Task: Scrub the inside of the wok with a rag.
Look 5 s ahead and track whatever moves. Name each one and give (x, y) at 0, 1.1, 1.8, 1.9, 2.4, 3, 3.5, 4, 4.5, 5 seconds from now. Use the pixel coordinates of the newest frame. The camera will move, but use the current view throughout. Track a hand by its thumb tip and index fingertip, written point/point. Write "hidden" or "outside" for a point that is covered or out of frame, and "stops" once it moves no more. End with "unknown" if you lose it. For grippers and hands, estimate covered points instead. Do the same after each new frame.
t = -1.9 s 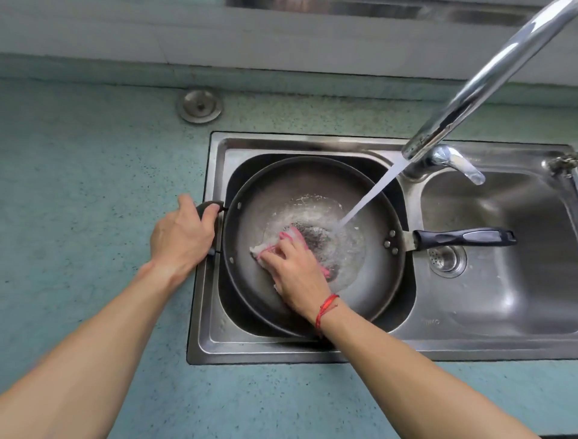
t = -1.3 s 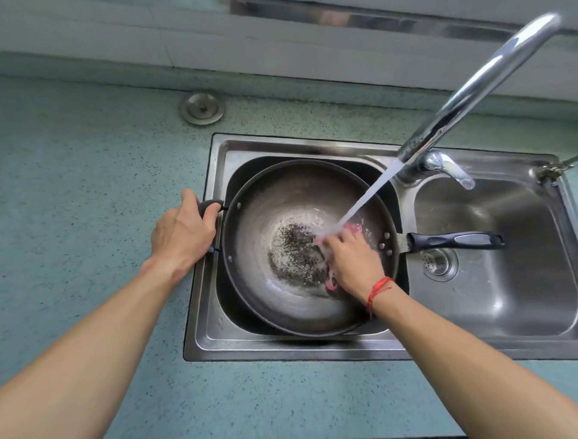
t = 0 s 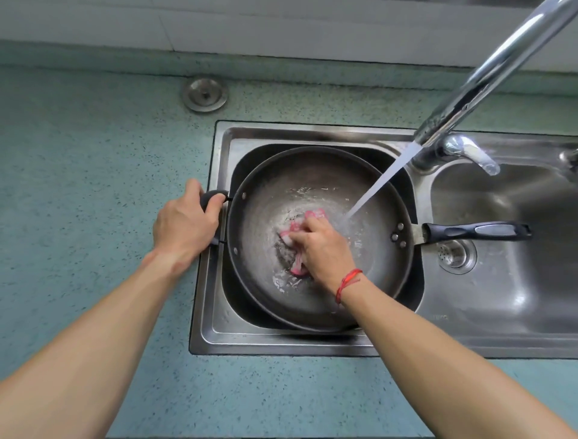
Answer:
pink and white rag: (299, 237) (336, 245) (309, 208) (329, 207) (316, 285) (310, 209) (328, 275) (287, 214) (329, 264) (285, 278)
right hand: (288, 243)/(290, 243) (332, 251)/(331, 247) (302, 241)/(297, 206) (315, 243)/(315, 207) (316, 294)/(321, 285) (319, 242)/(305, 207) (337, 276)/(334, 279) (296, 236)/(287, 208) (349, 264)/(339, 244) (298, 273)/(299, 263)

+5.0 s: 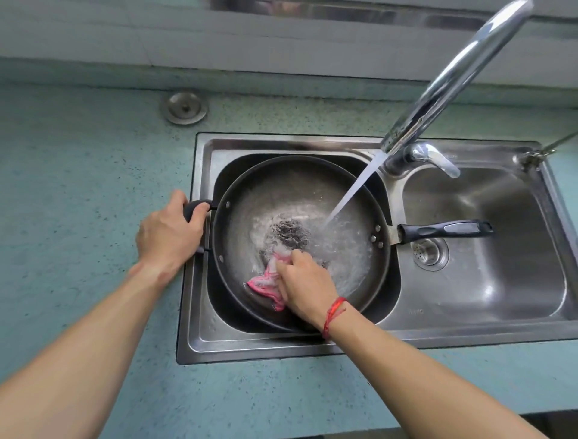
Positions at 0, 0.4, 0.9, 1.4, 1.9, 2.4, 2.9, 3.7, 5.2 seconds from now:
pink and white rag: (269, 282) (292, 228) (292, 228) (292, 228) (301, 213) (317, 231) (305, 270) (258, 268) (269, 217)
right hand: (282, 277)/(283, 268) (330, 230)/(338, 225) (392, 212)/(424, 164) (377, 213)/(392, 184) (286, 227)/(294, 210) (310, 233)/(324, 236) (292, 273)/(314, 271) (269, 276)/(264, 279) (282, 222)/(273, 220)

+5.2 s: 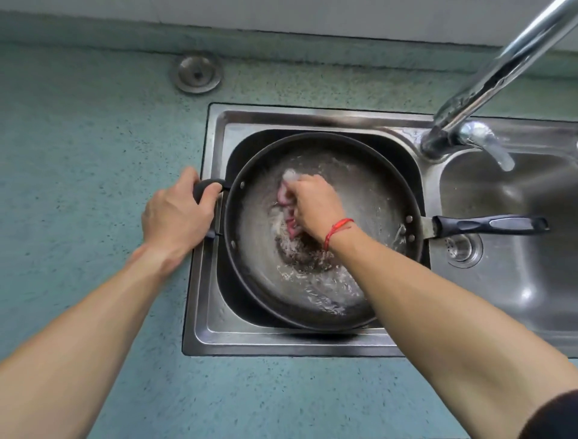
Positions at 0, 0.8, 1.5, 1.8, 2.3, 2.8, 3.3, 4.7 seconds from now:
pink and white rag: (288, 201) (284, 259) (299, 247) (316, 211) (308, 276) (281, 214) (341, 253) (268, 259)
right hand: (301, 207)/(291, 204) (291, 257)/(284, 254) (305, 256)/(300, 250) (324, 211)/(316, 213) (313, 281)/(309, 279) (285, 213)/(280, 207) (342, 255)/(348, 245) (280, 255)/(270, 257)

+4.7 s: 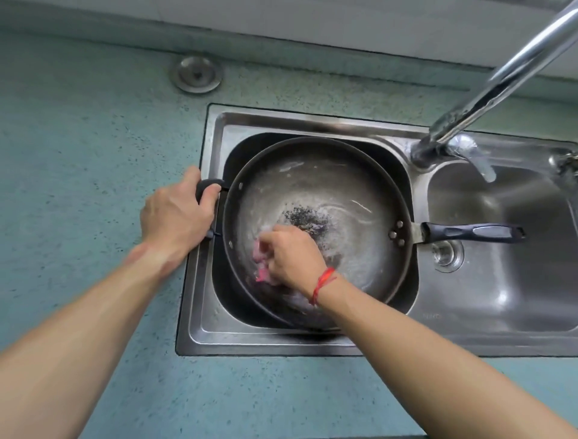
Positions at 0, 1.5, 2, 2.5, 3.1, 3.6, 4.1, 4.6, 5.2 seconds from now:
pink and white rag: (263, 260) (268, 192) (355, 230) (269, 278) (327, 175) (341, 289) (240, 211) (355, 178) (298, 279)
right hand: (275, 257)/(265, 258) (271, 207)/(267, 198) (350, 238)/(355, 217) (282, 282)/(273, 285) (332, 188)/(331, 179) (340, 297)/(342, 285) (252, 216)/(243, 216) (362, 190)/(354, 185) (303, 280)/(296, 273)

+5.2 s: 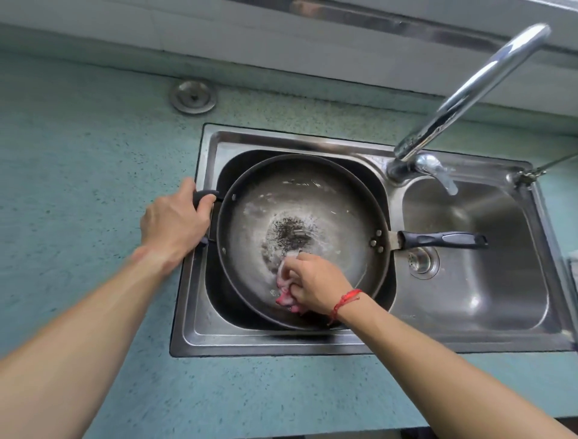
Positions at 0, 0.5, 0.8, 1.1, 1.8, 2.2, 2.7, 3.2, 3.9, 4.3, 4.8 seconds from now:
pink and white rag: (286, 284) (281, 260) (259, 221) (234, 205) (294, 323) (360, 277) (348, 187) (279, 181) (246, 274) (271, 257) (254, 202)
left hand: (211, 191)/(194, 200) (209, 191)/(188, 198) (208, 191)/(188, 199) (201, 184)/(188, 198) (204, 186)/(192, 198) (208, 186)/(195, 202) (205, 187)/(196, 202) (206, 189)/(200, 204) (206, 185)/(190, 196) (206, 188)/(187, 211) (205, 189)/(190, 212)
right hand: (291, 285)/(285, 279) (290, 270)/(285, 255) (251, 214)/(265, 204) (230, 192)/(239, 190) (294, 330)/(296, 328) (362, 280)/(362, 284) (352, 193)/(353, 191) (284, 168)/(285, 166) (245, 277)/(242, 258) (279, 264)/(276, 243) (254, 188)/(265, 187)

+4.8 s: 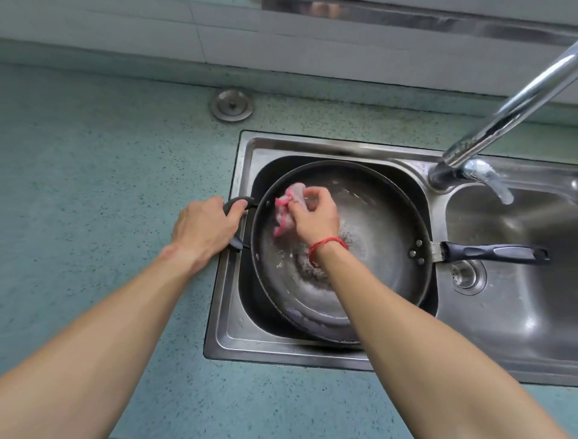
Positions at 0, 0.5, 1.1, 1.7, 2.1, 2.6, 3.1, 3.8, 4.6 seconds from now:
pink and white rag: (288, 207) (260, 243) (354, 336) (400, 234) (373, 187) (287, 181) (289, 300) (373, 229) (301, 291)
right hand: (288, 193)/(299, 193) (258, 235)/(268, 239) (356, 327)/(359, 331) (403, 231)/(412, 227) (378, 185)/(385, 182) (295, 173)/(297, 171) (287, 299)/(288, 300) (379, 226)/(378, 216) (299, 288)/(297, 286)

